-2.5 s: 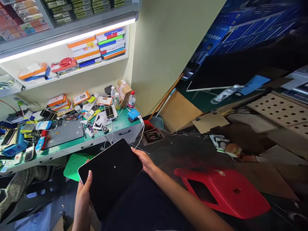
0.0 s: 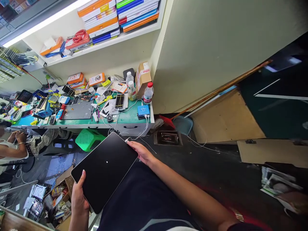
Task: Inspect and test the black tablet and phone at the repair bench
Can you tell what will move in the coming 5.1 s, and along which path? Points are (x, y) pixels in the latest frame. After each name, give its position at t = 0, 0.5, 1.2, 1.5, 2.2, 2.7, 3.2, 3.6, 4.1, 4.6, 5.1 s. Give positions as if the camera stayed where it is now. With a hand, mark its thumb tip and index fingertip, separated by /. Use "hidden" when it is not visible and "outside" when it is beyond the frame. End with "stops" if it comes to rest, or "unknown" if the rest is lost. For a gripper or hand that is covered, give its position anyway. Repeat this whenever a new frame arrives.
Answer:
black tablet: (104, 171) (103, 175) (103, 175) (102, 175) (102, 174) (101, 173) (102, 171) (103, 169) (101, 168) (108, 170) (104, 163)
left hand: (87, 172)/(87, 167) (85, 175)/(84, 170) (85, 174)/(83, 168) (84, 173)/(83, 167) (83, 173)/(82, 167) (83, 171)/(83, 167) (83, 169)/(83, 165) (84, 170)/(85, 165) (81, 170)/(80, 164) (81, 168)/(86, 164) (82, 166)/(78, 160)
right hand: (127, 142)/(126, 146) (125, 144)/(126, 147) (126, 146)/(128, 150) (126, 146)/(128, 150) (125, 146)/(128, 149) (125, 145)/(128, 148) (124, 144)/(128, 148) (124, 143)/(128, 147) (133, 135)/(135, 141) (139, 147)/(140, 141) (134, 146)/(134, 149)

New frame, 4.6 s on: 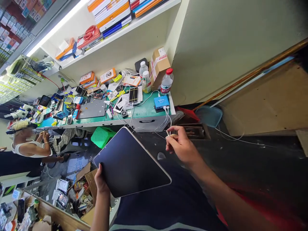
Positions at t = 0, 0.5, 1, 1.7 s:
black tablet: (129, 164) (127, 156) (125, 156) (125, 159)
left hand: (102, 162)/(106, 158) (104, 160)/(99, 154) (106, 160)/(103, 156) (105, 162)/(101, 157)
right hand: (164, 138)/(164, 132) (159, 137)/(158, 140) (156, 135)/(156, 139) (156, 139)/(155, 141)

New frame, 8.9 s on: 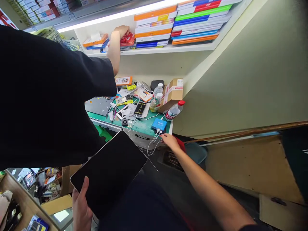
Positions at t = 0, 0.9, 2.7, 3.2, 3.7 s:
black tablet: (109, 173) (124, 168) (126, 162) (155, 160) (121, 158)
left hand: (87, 177)/(85, 173) (98, 164)/(106, 163) unknown
right hand: (160, 137)/(158, 136) (153, 158)/(154, 158) (121, 195)/(135, 154) unknown

